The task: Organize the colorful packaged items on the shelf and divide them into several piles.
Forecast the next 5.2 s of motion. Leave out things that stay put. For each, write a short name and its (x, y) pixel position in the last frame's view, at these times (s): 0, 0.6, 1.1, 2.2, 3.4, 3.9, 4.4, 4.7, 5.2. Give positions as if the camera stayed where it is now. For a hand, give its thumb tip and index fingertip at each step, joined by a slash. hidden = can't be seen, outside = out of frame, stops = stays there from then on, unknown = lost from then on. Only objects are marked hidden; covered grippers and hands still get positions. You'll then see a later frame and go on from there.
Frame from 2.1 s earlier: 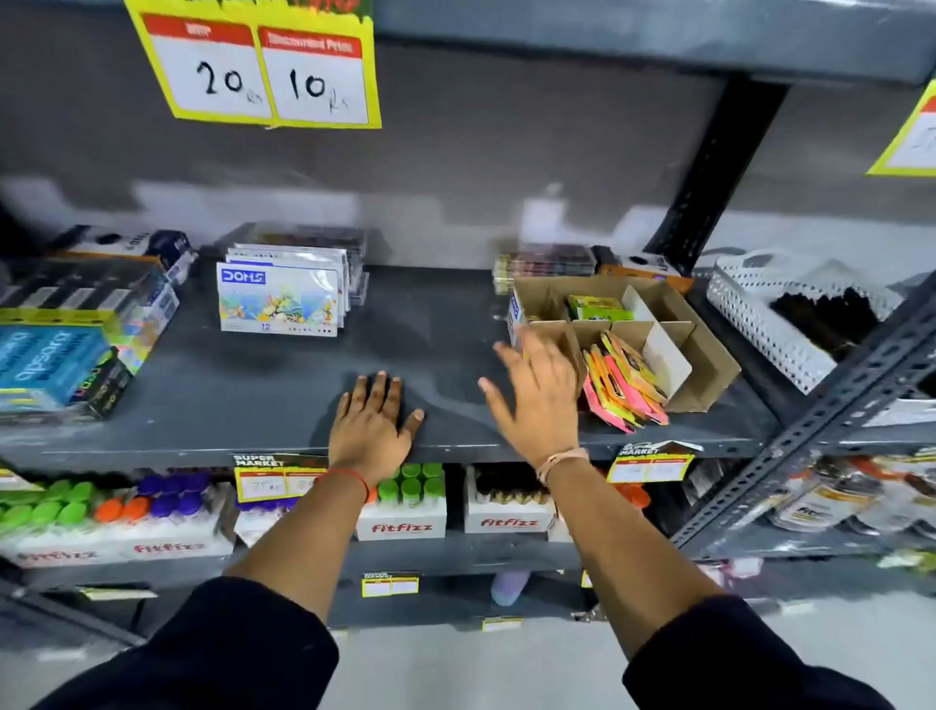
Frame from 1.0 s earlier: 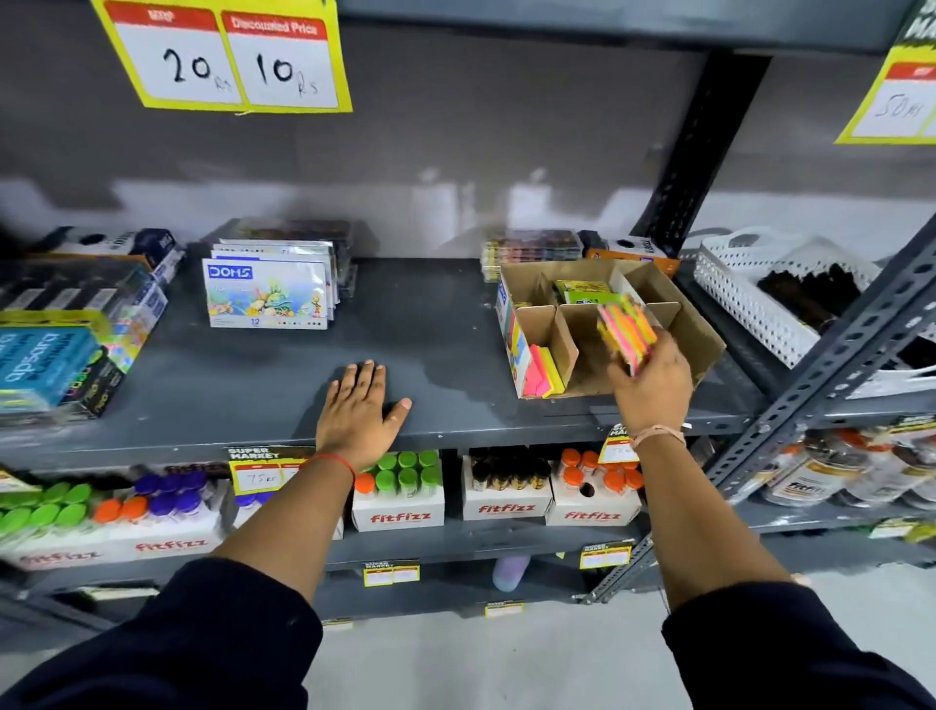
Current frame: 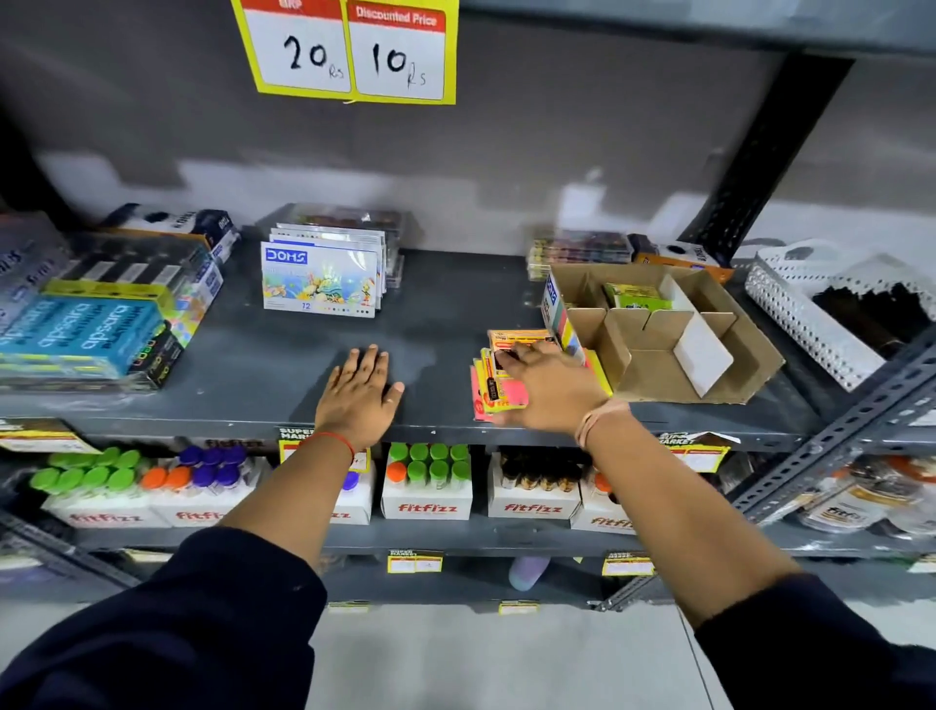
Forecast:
orange sticky note pack: (519, 344) (522, 358) (501, 288) (420, 331) stops
yellow sticky note pack: hidden hidden (527, 353) (513, 352) (486, 317) stops
pink sticky note pack: hidden hidden hidden hidden (537, 379) (464, 339) (423, 383) stops
left hand: (396, 379)/(381, 347) (397, 380)/(381, 347) (397, 379)/(381, 346) (396, 379)/(381, 345) (398, 380)/(382, 344) (383, 372)/(373, 340) (369, 373)/(361, 343) stops
right hand: (490, 411)/(497, 341) (525, 388)/(508, 335) (509, 282)/(504, 270) (533, 385)/(511, 333) (522, 397)/(513, 341) (450, 373)/(456, 326) (434, 390)/(431, 323) (528, 410)/(500, 345) (505, 287)/(492, 298)

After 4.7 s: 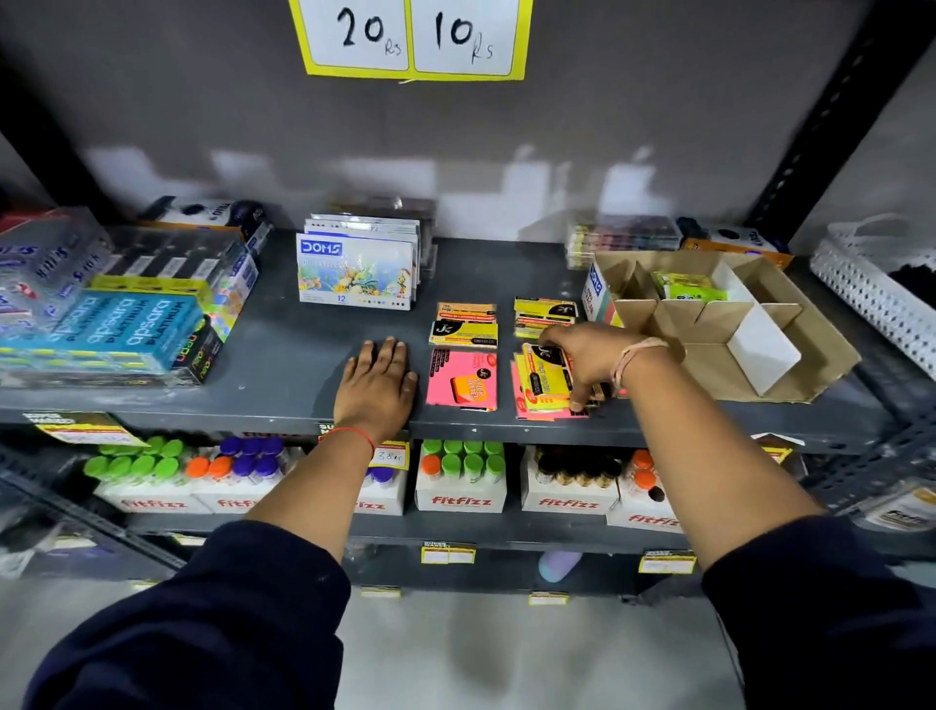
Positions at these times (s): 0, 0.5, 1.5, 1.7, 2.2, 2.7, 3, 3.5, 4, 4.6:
stack of colorful sticky note packs: (544, 385) (544, 385) (544, 385) (544, 385) (544, 385) (544, 385) (544, 385) (539, 378) (450, 376) (454, 376)
orange sticky note pack: hidden (546, 290) (459, 324) stops
yellow sticky note pack: hidden (544, 369) (544, 369) (544, 369) (543, 366) (537, 312) (537, 315) (546, 317) stops
right hand: (573, 408)/(542, 339) (552, 279)/(538, 290) (468, 336)/(461, 322) (477, 330)/(469, 285) (560, 403)/(534, 345) (545, 343)/(539, 299) (533, 337)/(525, 282) (536, 411)/(526, 352) (450, 411)/(444, 357) (463, 374)/(492, 365)

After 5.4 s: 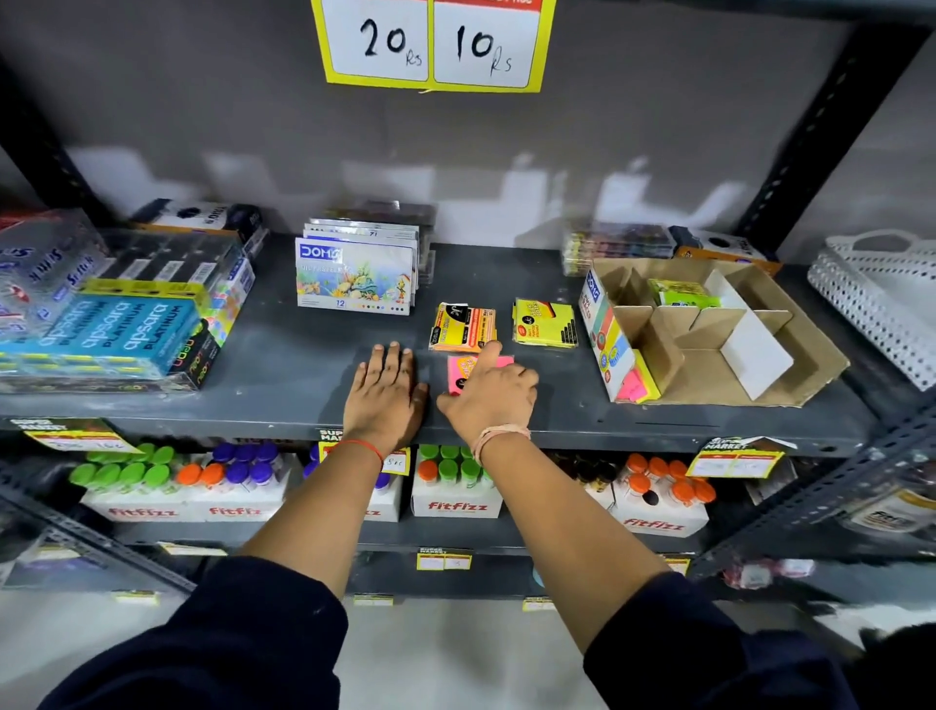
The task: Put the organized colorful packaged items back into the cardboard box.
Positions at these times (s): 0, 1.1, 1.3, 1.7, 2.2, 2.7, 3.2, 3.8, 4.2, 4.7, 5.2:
stack of colorful sticky note packs: (474, 373) (706, 356) (697, 367) (705, 373) (705, 373) (705, 373) (705, 373) hidden hidden hidden hidden
yellow sticky note pack: (544, 324) (544, 324) (544, 324) (544, 324) (530, 324) (535, 325) (695, 308) (697, 372) (705, 371) stops
left hand: (420, 379)/(403, 343) (489, 393)/(469, 357) (490, 392)/(470, 355) (487, 388)/(466, 352) (491, 388)/(466, 352) (490, 389)/(467, 350) (500, 396)/(475, 359) (500, 396)/(475, 361) (477, 391)/(450, 359) (457, 386)/(428, 354) (452, 388)/(428, 357)
right hand: (442, 397)/(497, 352) (671, 372)/(700, 359) (656, 386)/(688, 365) (651, 278)/(672, 240) (549, 360)/(528, 287) (534, 353)/(540, 298) (678, 315)/(726, 303) (677, 360)/(691, 348) (668, 270)/(683, 265) (478, 364)/(472, 289) (482, 368)/(491, 324)

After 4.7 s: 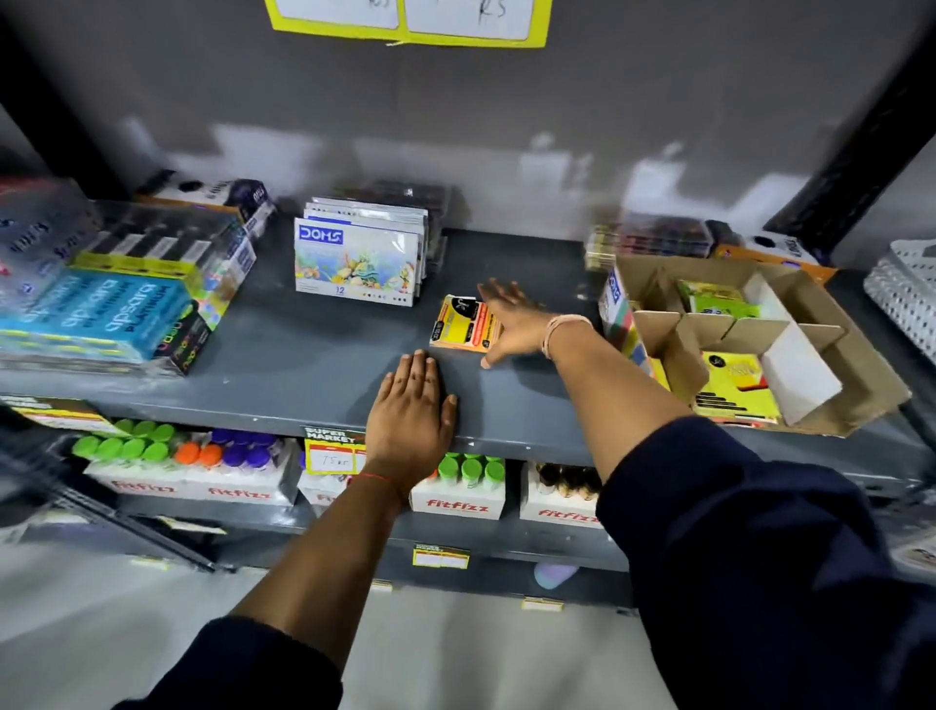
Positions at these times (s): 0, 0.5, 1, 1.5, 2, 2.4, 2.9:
orange sticky note pack: (465, 324) (477, 333) (495, 363) (494, 368) (507, 339) (778, 336) (730, 374)
left hand: (452, 390)/(427, 350) (448, 391)/(427, 354) (452, 393)/(425, 355) (453, 393)/(427, 354) (460, 395)/(434, 356) (483, 402)/(460, 361) (484, 403)/(462, 362)
right hand: (481, 365)/(480, 282) (484, 370)/(498, 322) (485, 401)/(522, 349) (513, 353)/(530, 360) (533, 344)/(548, 339) (835, 354)/(825, 341) (783, 375)/(797, 376)

